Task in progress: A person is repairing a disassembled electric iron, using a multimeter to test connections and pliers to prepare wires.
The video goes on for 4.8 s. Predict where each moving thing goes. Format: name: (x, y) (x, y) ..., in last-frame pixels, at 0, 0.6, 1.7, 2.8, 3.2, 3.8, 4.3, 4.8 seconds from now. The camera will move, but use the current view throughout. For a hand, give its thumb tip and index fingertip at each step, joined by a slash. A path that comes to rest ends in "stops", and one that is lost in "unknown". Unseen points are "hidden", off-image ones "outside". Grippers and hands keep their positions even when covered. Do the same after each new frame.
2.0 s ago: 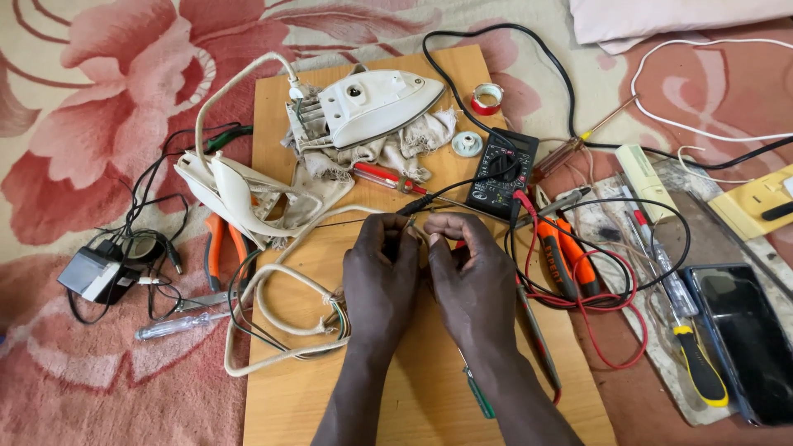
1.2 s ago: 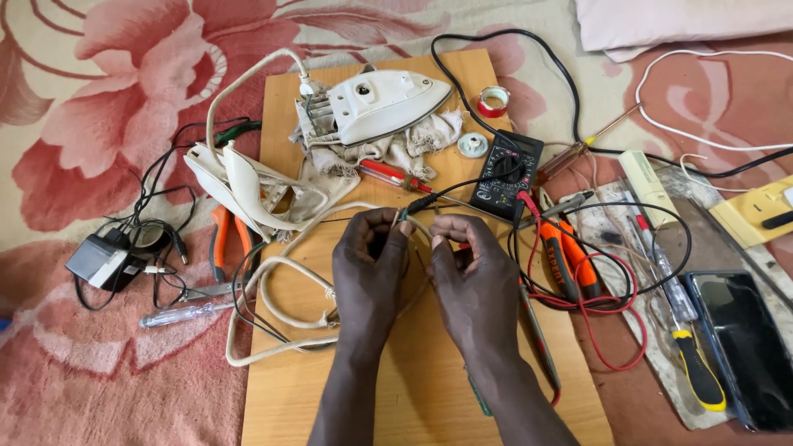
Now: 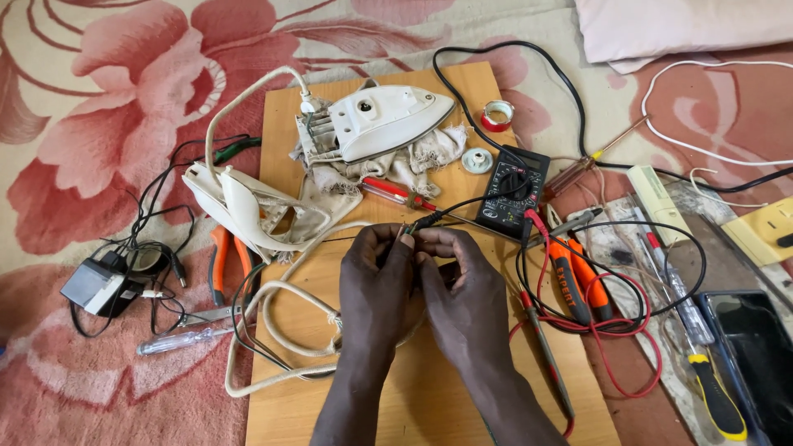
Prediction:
black smartphone: (755, 364) (755, 364) (772, 363) (768, 347) (507, 352) (495, 308) (512, 317) (512, 317)
cream braided iron power cord: (302, 292) (310, 297) (317, 301) (311, 299) (310, 303) (311, 299) (307, 300) (303, 299)
left hand: (408, 236)/(413, 238) (393, 238)/(399, 237) (398, 242)/(399, 241) (394, 243)/(399, 243) (396, 241)/(396, 248) (389, 241)/(394, 237) (388, 249)/(388, 244) (398, 251)/(401, 244)
right hand: (425, 257)/(417, 236) (488, 248)/(486, 230) (721, 359)/outside (723, 351)/outside (481, 364)/(538, 317) (468, 313)/(523, 267) (421, 273)/(427, 239) (413, 264)/(409, 231)

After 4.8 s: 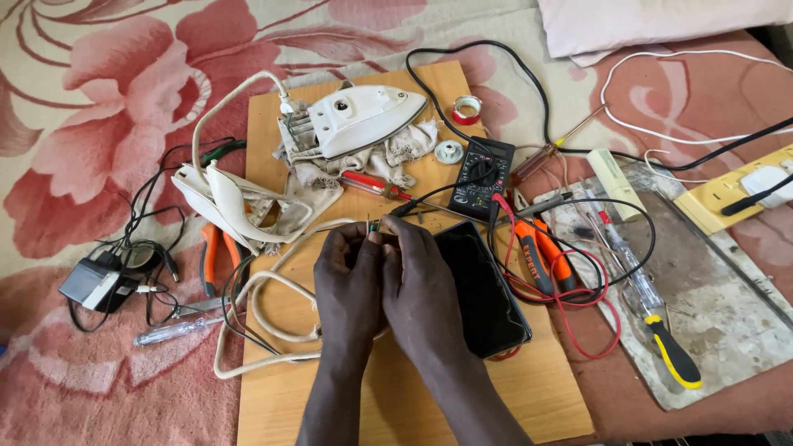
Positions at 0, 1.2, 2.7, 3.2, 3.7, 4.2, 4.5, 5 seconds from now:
black smartphone: (480, 290) (468, 275) (384, 209) (384, 209) (387, 208) stops
left hand: (374, 235)/(377, 229) (366, 228)/(368, 231) (358, 213)/(364, 205) (357, 215)/(361, 209) (361, 215)/(366, 209) (362, 215)/(366, 208) (361, 216)/(367, 208) (369, 214)/(372, 213)
right hand: (388, 246)/(384, 216) (428, 285)/(454, 239) (399, 258)/(419, 194) (408, 259)/(421, 199) (409, 258)/(419, 201) (404, 256)/(420, 199) (404, 252)/(421, 201) (375, 255)/(428, 194)

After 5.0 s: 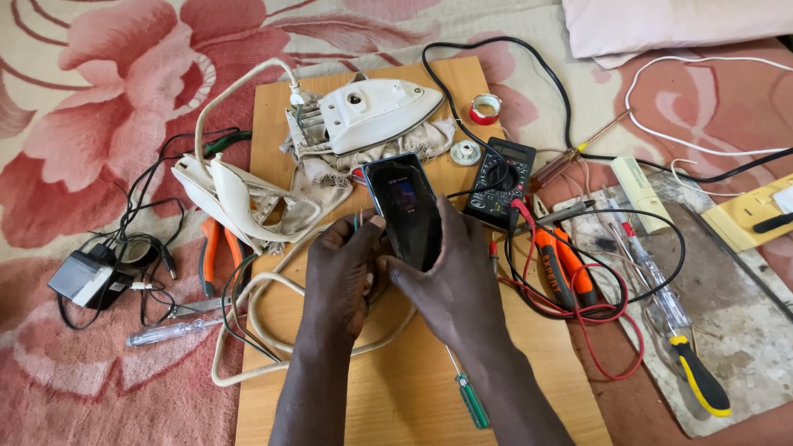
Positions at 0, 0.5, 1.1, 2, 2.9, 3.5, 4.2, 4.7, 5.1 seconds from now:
black smartphone: (408, 216) (472, 221) (578, 203) (684, 258) (699, 288) (714, 306) stops
left hand: (381, 217)/(383, 215) (388, 221)/(392, 223) (396, 226)/(403, 237) (401, 227)/(407, 236) (404, 228)/(409, 237) (402, 226)/(404, 233) (391, 233)/(394, 233) stops
right hand: (385, 261)/(443, 197) (452, 262)/(512, 200) (548, 256)/(625, 204) (663, 284)/(716, 283) (704, 333)/(758, 297) (647, 270)/(639, 244) (413, 247)/(404, 219) (405, 230)/(396, 220) (404, 232)/(399, 226)

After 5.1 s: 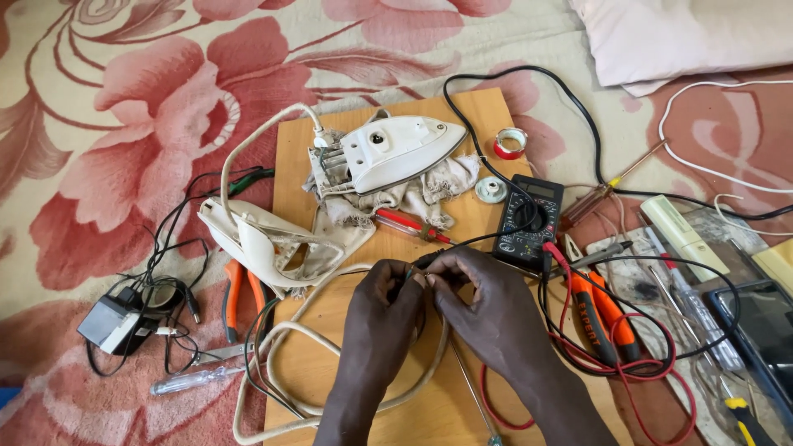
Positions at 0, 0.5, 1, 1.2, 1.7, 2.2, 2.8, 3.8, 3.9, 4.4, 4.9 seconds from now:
orange and grey combination pliers: (595, 302) (595, 302) (595, 302) (592, 304) (586, 308) (596, 306) (623, 280) (482, 289) (477, 282) (460, 271) (447, 275)
left hand: (419, 275)/(423, 288) (419, 287)/(415, 293) (409, 283)/(410, 293) (409, 283)/(410, 293) (417, 280)/(418, 290) (423, 273)/(427, 279) (421, 272)/(424, 284) (400, 261)/(407, 269) (393, 255)/(401, 269) (396, 249)/(402, 263) (400, 250)/(407, 259)
right hand: (434, 282)/(429, 274) (432, 284)/(426, 276) (477, 244)/(476, 234) (583, 230)/(573, 214) (567, 249)/(578, 262) (581, 242)/(582, 252) (624, 217)/(643, 226) (491, 249)/(457, 238) (480, 247)/(439, 237) (443, 277)/(452, 258) (437, 279)/(437, 252)

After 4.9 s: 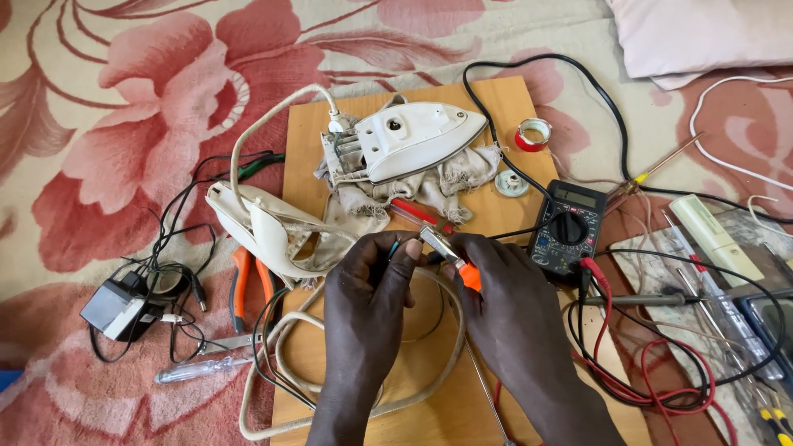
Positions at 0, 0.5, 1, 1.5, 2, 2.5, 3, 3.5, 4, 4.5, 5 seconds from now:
orange and grey combination pliers: (465, 270) (465, 275) (472, 268) (470, 271) (469, 271) (471, 278) (487, 273) (506, 263) (483, 275) (479, 279) (482, 281)
left hand: (415, 243)/(422, 252) (415, 242)/(422, 251) (415, 241)/(424, 251) (415, 241)/(423, 256) (417, 242)/(425, 257) (422, 246)/(429, 261) (418, 244)/(439, 232) (428, 250)/(427, 248) (433, 254)/(430, 249) (439, 255)/(433, 249) (439, 256)/(435, 244)
right hand: (451, 273)/(452, 245) (448, 278)/(458, 261) (447, 265)/(455, 234) (450, 272)/(458, 244) (449, 274)/(456, 247) (454, 281)/(464, 262) (474, 271)/(480, 263) (477, 258)/(497, 232) (470, 276)/(469, 244) (457, 280)/(466, 262) (455, 280)/(463, 262)

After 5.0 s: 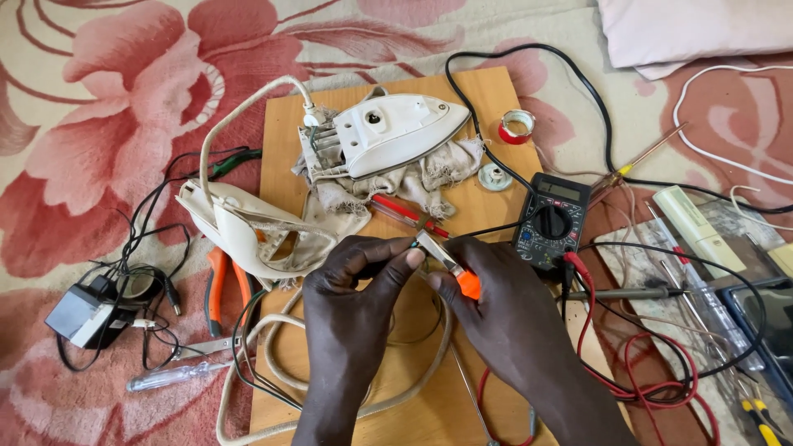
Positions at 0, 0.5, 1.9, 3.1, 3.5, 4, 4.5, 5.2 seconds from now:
orange and grey combination pliers: (463, 279) (462, 279) (501, 259) (464, 277) stops
left hand: (417, 254)/(414, 242) (416, 252)/(412, 240) (405, 247)/(402, 246) (395, 253)/(392, 257) stops
right hand: (436, 278)/(445, 259) (436, 279)/(443, 254) (461, 248)/(475, 250) (526, 233)/(534, 219) (566, 228)/(556, 207) (551, 231)/(552, 204) (581, 229)/(556, 202) (569, 218)/(566, 202)

